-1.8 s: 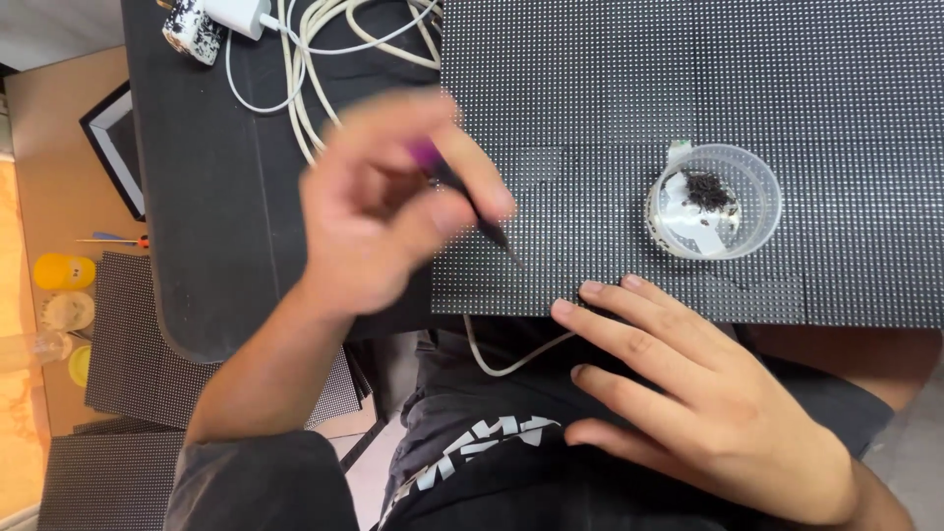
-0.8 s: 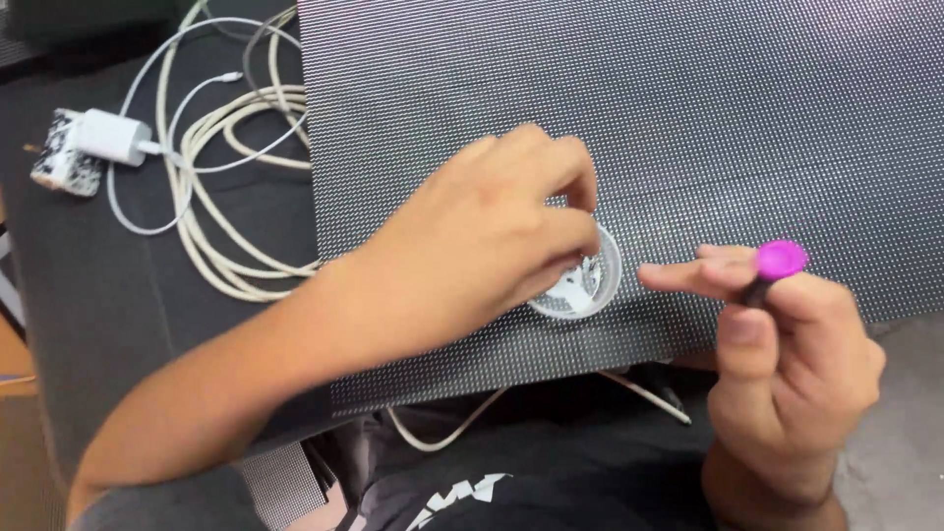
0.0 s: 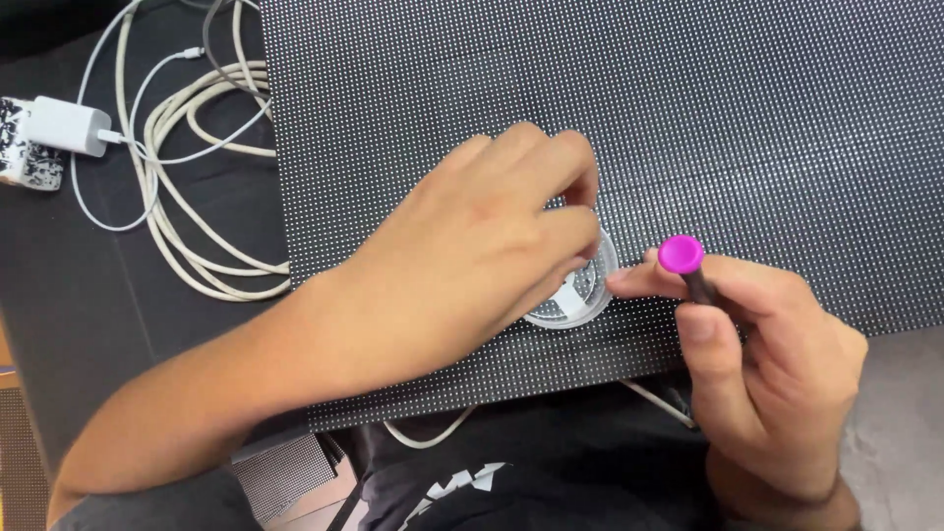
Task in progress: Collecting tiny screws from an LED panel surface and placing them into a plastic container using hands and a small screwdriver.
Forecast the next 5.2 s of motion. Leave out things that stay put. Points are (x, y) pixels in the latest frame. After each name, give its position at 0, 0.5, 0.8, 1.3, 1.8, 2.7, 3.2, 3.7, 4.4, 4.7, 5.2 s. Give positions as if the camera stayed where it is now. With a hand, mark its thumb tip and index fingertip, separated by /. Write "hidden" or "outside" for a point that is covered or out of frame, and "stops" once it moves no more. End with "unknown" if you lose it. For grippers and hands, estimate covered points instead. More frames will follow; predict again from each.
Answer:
small black screwdriver with magenta cap: (696, 283) (698, 288) (696, 288) (689, 290) (660, 324) (668, 303) (661, 301) (653, 299) (689, 283) (680, 274) (672, 272)
left hand: (556, 244)/(541, 259) (563, 248)/(592, 267) (567, 244)/(580, 237) (546, 238)/(571, 220) (397, 273)/(362, 237) (403, 277)/(384, 276) (379, 280)/(405, 286) (364, 285)/(392, 280) (508, 244)/(503, 248) (545, 236)/(530, 259) (539, 201)/(533, 227)
right hand: (696, 302)/(683, 257) (694, 305)/(681, 254) (692, 302)/(680, 257) (685, 311)/(673, 260) (661, 331)/(640, 287) (656, 318)/(641, 282) (655, 317)/(643, 277) (644, 312)/(640, 272) (682, 296)/(676, 256) (677, 292)/(669, 244) (667, 286)/(652, 244)

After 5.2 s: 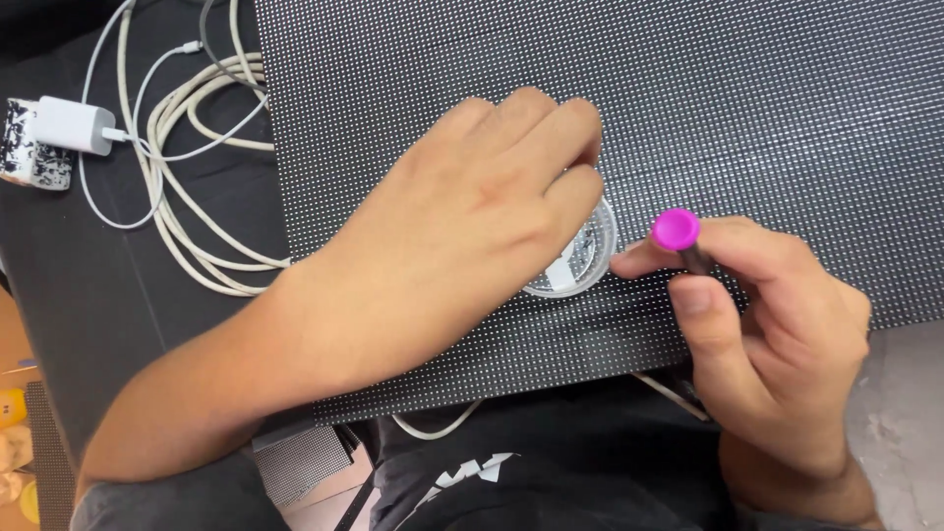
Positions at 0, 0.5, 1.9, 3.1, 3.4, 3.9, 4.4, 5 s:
small black screwdriver with magenta cap: (692, 257) (688, 262) (689, 263) (674, 261) stops
left hand: (547, 184)/(541, 212) (539, 177)/(524, 208) (537, 207)/(567, 186) (379, 328)/(404, 282) (388, 326)/(419, 281) (379, 326)/(453, 294) (378, 347)/(472, 311) (381, 339)/(448, 306)
right hand: (686, 273)/(669, 227) (683, 269)/(666, 236) (681, 276)/(671, 236) (662, 289)/(654, 248) (663, 295)/(649, 254) (663, 295)/(648, 253) (669, 290)/(671, 246) (670, 288)/(655, 248)

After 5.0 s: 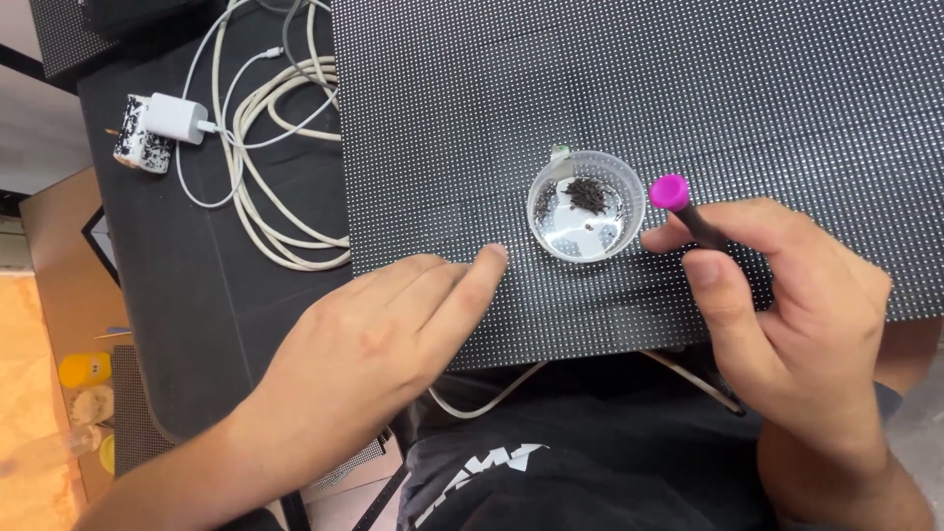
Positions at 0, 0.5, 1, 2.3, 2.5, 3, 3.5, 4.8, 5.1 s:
left hand: (428, 289)/(489, 258) (553, 204)/(525, 227) (607, 210)/(545, 217) (615, 224)/(576, 222) (611, 232)/(570, 220) (606, 216)/(562, 227) (577, 185)/(553, 193) (610, 209)/(553, 213) (603, 206)/(555, 215)

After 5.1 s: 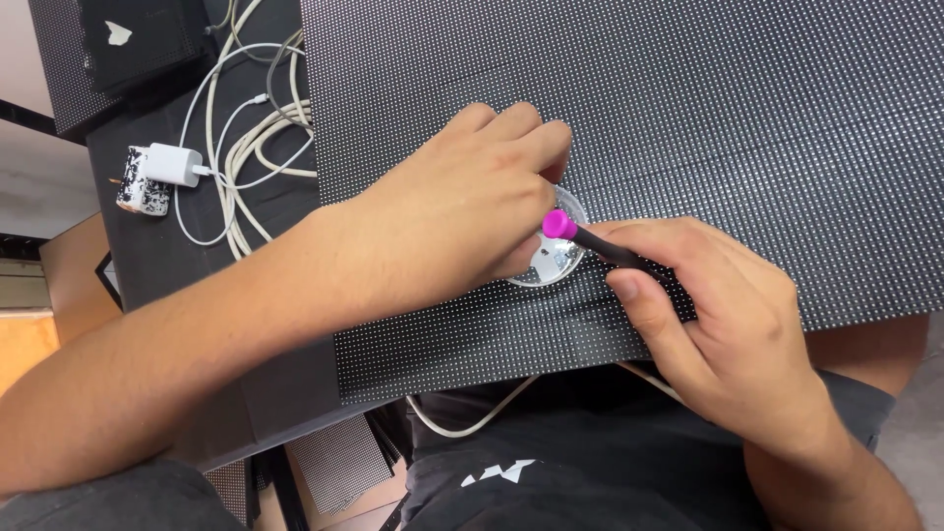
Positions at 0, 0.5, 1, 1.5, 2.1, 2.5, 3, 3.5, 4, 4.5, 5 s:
small black screwdriver with magenta cap: (603, 248) (605, 249) (603, 248) (601, 247) (597, 247) (599, 247) (606, 240) (608, 239) (603, 242) (611, 257) (375, 434)
left hand: (545, 230)/(502, 240) (534, 226)/(500, 238) (546, 240)/(500, 246) (523, 245)/(498, 242) (378, 291)/(347, 281) (399, 345)/(374, 357) (417, 342)/(383, 350) (408, 343)/(393, 362) (411, 346)/(391, 362) (397, 342)/(374, 345) (421, 452)/(446, 428)
right hand: (621, 273)/(604, 236) (620, 276)/(605, 238) (620, 276)/(604, 239) (614, 277)/(598, 235) (598, 270)/(590, 230) (595, 273)/(572, 237) (599, 266)/(580, 232) (601, 267)/(577, 229) (597, 271)/(578, 231) (599, 283)/(585, 241) (469, 440)/(483, 397)

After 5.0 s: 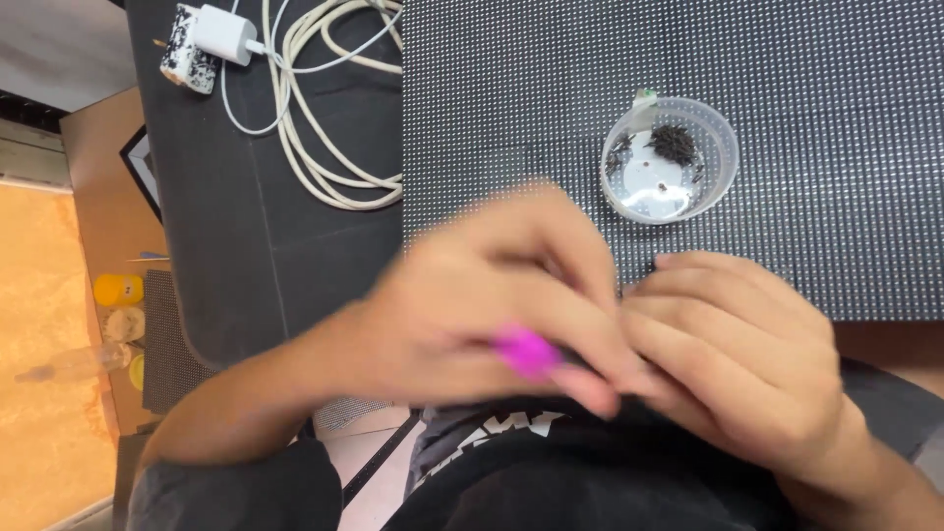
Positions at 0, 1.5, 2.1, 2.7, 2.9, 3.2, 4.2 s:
clear round plastic container of screws: (668, 161) (668, 161) (668, 161) (659, 128) (664, 100) (647, 83) (647, 83)
left hand: (603, 387)/(640, 364) (521, 261)/(516, 195) (538, 267)/(534, 242) (535, 298)/(538, 270) (493, 288)/(537, 271) (499, 288)/(535, 280) (508, 262)/(545, 261)
right hand: (624, 382)/(627, 339) (546, 331)/(535, 289) (549, 329)/(536, 294) (573, 335)/(561, 275) (590, 340)/(584, 259) (574, 366)/(573, 274) (544, 387)/(534, 307)

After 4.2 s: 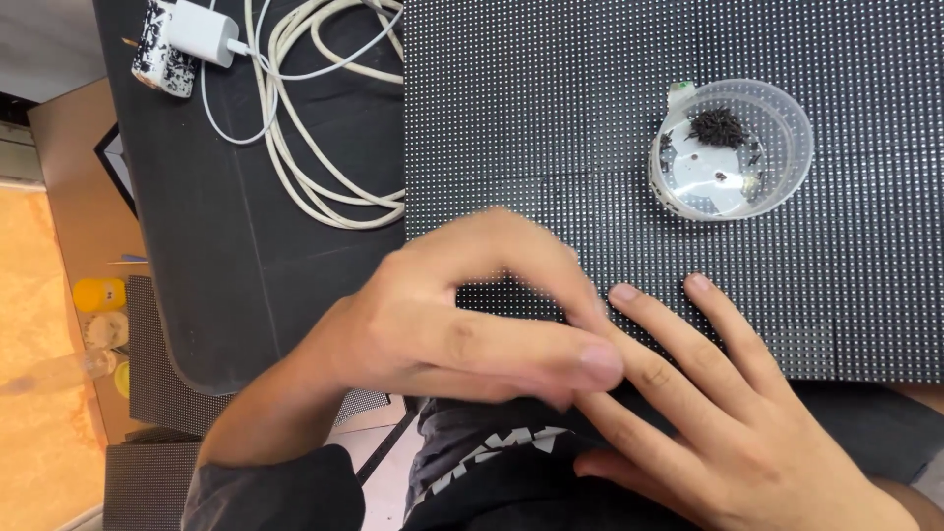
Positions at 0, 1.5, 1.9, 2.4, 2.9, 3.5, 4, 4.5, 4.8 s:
left hand: (548, 348)/(599, 361) (550, 333)/(605, 343) (534, 370)/(608, 354) (532, 291)/(509, 246) (546, 275)/(543, 247) (556, 273)/(548, 244) (555, 279)/(554, 253) (545, 278)/(558, 254) (545, 277)/(557, 260)
right hand: (571, 454)/(563, 368) (575, 457)/(567, 373) (575, 456)/(566, 376) (547, 459)/(531, 385) (540, 457)/(533, 384) stops

